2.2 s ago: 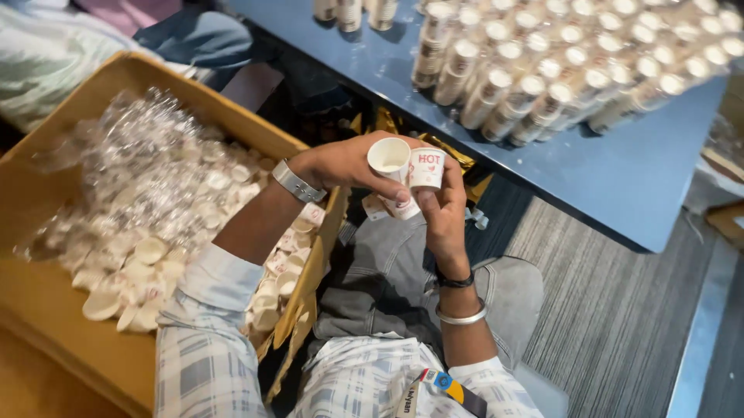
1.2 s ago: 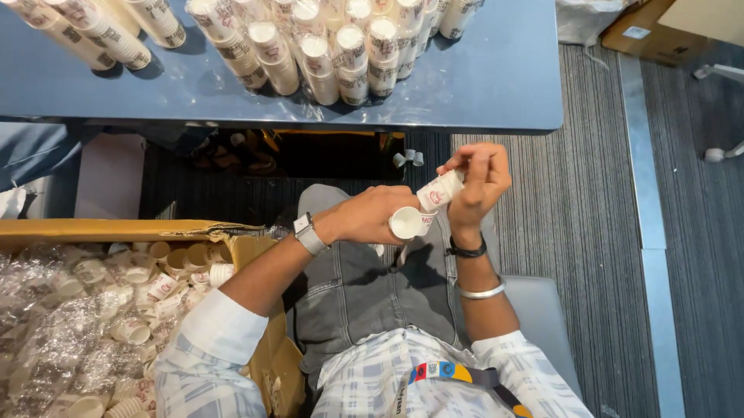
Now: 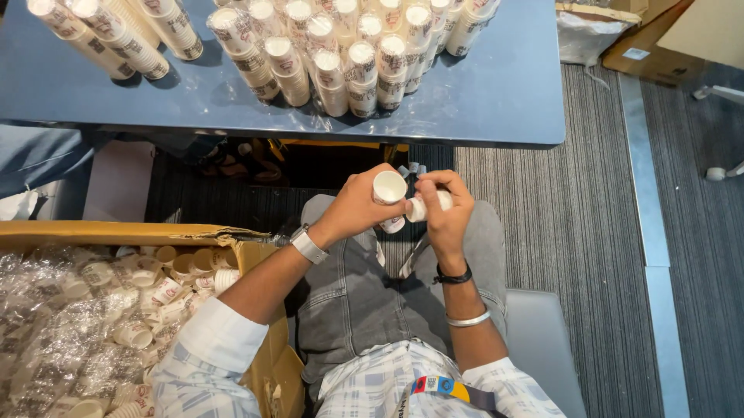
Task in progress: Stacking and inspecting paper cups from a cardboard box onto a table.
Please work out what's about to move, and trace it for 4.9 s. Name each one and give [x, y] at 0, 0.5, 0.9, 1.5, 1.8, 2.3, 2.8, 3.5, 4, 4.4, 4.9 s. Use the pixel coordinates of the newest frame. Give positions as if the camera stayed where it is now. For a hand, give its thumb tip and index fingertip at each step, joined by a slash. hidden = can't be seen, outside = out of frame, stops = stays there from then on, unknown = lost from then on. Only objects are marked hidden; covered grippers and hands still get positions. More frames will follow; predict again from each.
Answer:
bunch of white paper cups: [407, 201] [391, 204] [421, 187] [415, 186] [415, 190] [419, 178] [401, 196] [399, 179] [395, 169] stops
white paper cup: hidden hidden hidden hidden hidden hidden hidden hidden [465, 127] [485, 98] [495, 107]
left hand: [406, 203]/[399, 187] [386, 207]/[383, 186] [397, 212]/[388, 140] [409, 187]/[401, 173] [413, 199]/[404, 180] [374, 148]/[366, 153] [413, 202]/[413, 186] [408, 169]/[413, 170] [405, 165]/[405, 165] [411, 172]/[401, 166] [409, 170]/[399, 164]
right hand: [418, 186]/[419, 178] [404, 191]/[398, 178] [431, 182]/[441, 168] [446, 174]/[436, 173] [427, 185]/[424, 172] [436, 182]/[440, 165] [451, 183]/[404, 147] [420, 178]/[425, 173] [484, 135]/[486, 137] [494, 127]/[496, 117] [501, 97]/[500, 90]

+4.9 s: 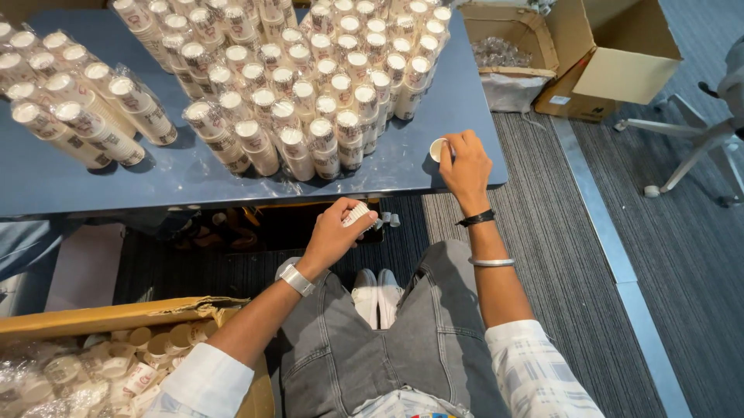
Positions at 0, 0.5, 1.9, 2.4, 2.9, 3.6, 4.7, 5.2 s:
white paper cup: [441, 151] [432, 157] [429, 162] [421, 162] stops
white paper cup: hidden hidden hidden hidden hidden [440, 148] [427, 156] hidden
left hand: [374, 213]/[365, 210] [369, 201]/[372, 208] [366, 206]/[380, 212] [359, 204]/[375, 204] stops
right hand: [444, 143]/[442, 137] [439, 156]/[443, 144] [417, 175]/[432, 140] [379, 219]/[376, 212] [381, 219]/[379, 214] [446, 156]/[446, 148] [380, 217]/[379, 212] [445, 156]/[445, 150]

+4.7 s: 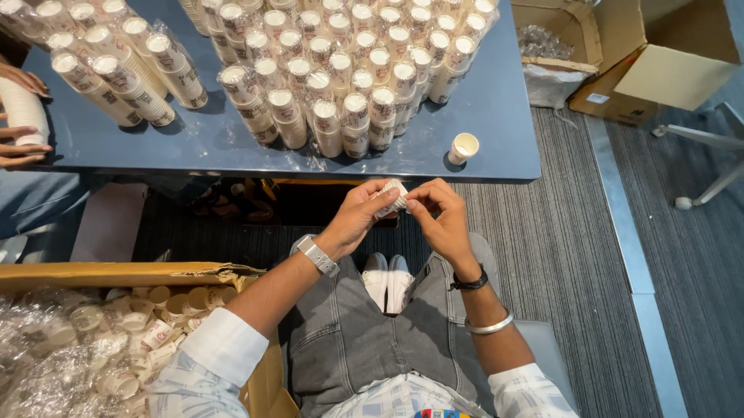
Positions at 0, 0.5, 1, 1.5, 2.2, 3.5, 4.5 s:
white paper cup: hidden [474, 135] [463, 145] [462, 143] hidden hidden hidden
white paper cup: hidden hidden hidden [401, 183] [471, 134] [465, 139] hidden
right hand: [409, 202]/[408, 197] [482, 146]/[483, 141] [444, 165]/[462, 138] [413, 190]/[414, 187] [473, 150]/[474, 137] [402, 201]/[406, 197] [454, 150]/[477, 123]

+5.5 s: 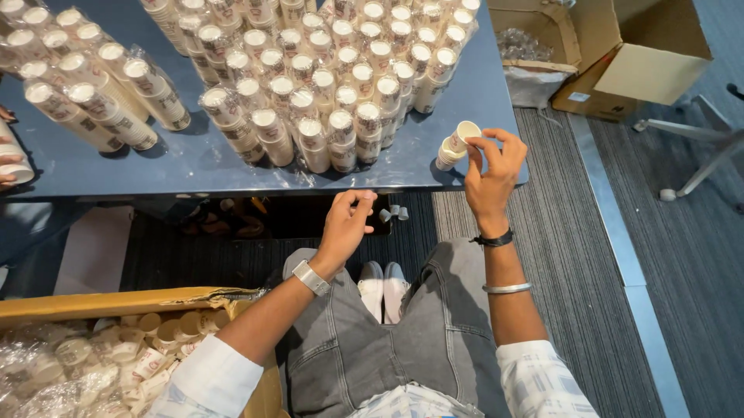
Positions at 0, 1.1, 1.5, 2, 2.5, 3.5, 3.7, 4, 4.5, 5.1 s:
bunch of white paper cups: hidden [157, 405] [223, 338] [229, 335] [216, 336] [343, 230] [396, 225] [404, 236] [411, 235] [368, 225]
white paper cup: [464, 137] hidden hidden hidden hidden [446, 152] stops
left hand: [369, 194]/[376, 198] [140, 352]/[166, 345] [221, 346]/[187, 335] [223, 320]/[179, 319] [221, 322]/[187, 322] [358, 259]/[349, 193] [397, 252]/[403, 190] [378, 244]/[406, 194] [396, 260]/[415, 197] [394, 211]/[382, 207]
right hand: [470, 149]/[470, 141] [405, 239]/[406, 234] [382, 259]/[384, 255] [381, 268]/[381, 263] [378, 269]/[379, 265] [360, 247]/[371, 200] [408, 227]/[416, 197] [413, 238]/[406, 218] [410, 232]/[414, 212] [451, 209]/[442, 207]

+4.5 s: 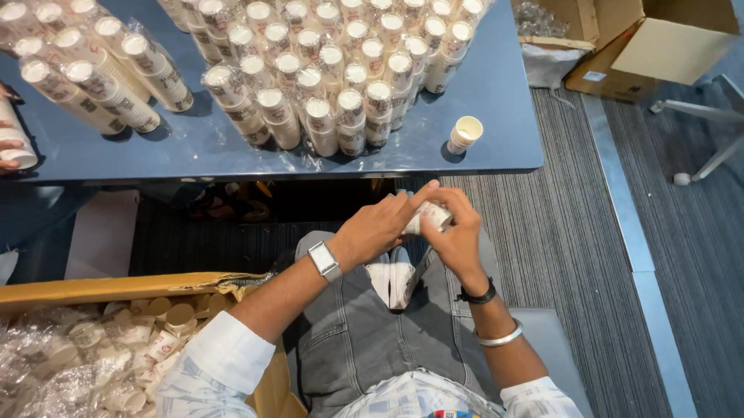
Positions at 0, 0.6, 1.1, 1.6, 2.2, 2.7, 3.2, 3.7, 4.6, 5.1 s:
bunch of white paper cups: [425, 218] [380, 207] [380, 212] [384, 216] [386, 212] [398, 205] [399, 202] [395, 206] [396, 205] [393, 200]
white paper cup: hidden [455, 202] [486, 115] [465, 129] [465, 122] [465, 122] [465, 122] hidden hidden hidden
white paper cup: hidden hidden hidden hidden hidden hidden [412, 194] [470, 114] [459, 126] [460, 123]
left hand: [407, 244]/[430, 178] [408, 193]/[394, 188] [387, 179]/[387, 185] [397, 186]/[396, 193] [386, 175]/[397, 186] [388, 169]/[407, 186] [410, 199]/[407, 193] [410, 202]/[409, 195] [404, 193]/[406, 191] [395, 185]/[404, 186]
right hand: [424, 214]/[429, 194] [467, 192]/[457, 190] [472, 126]/[480, 120] [459, 139]/[466, 136] [413, 202]/[421, 177] [419, 204]/[421, 202] [425, 205]/[423, 200] [471, 129]/[472, 121] [445, 145]/[456, 110] [415, 201]/[414, 195]

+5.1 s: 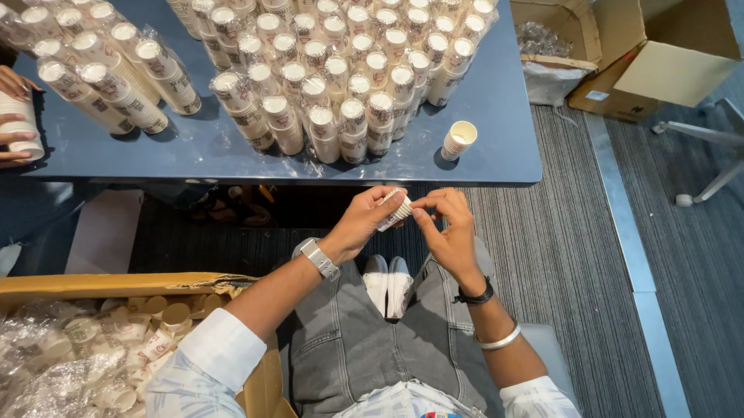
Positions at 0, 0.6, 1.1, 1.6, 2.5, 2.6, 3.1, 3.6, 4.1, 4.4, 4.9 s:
white paper cup: hidden hidden hidden hidden [478, 122] [474, 127] [464, 134] [464, 134] hidden hidden hidden
white paper cup: hidden hidden hidden hidden hidden hidden hidden [409, 197] [476, 124] [471, 128] [462, 138]
right hand: [416, 211]/[415, 204] [483, 150]/[483, 151] [456, 143]/[468, 115] [409, 204]/[415, 182] [482, 135]/[484, 126] [478, 139]/[481, 132] [439, 177]/[443, 160] [422, 210]/[421, 203] [483, 139]/[483, 130] [455, 149]/[476, 112] [457, 150]/[462, 125]

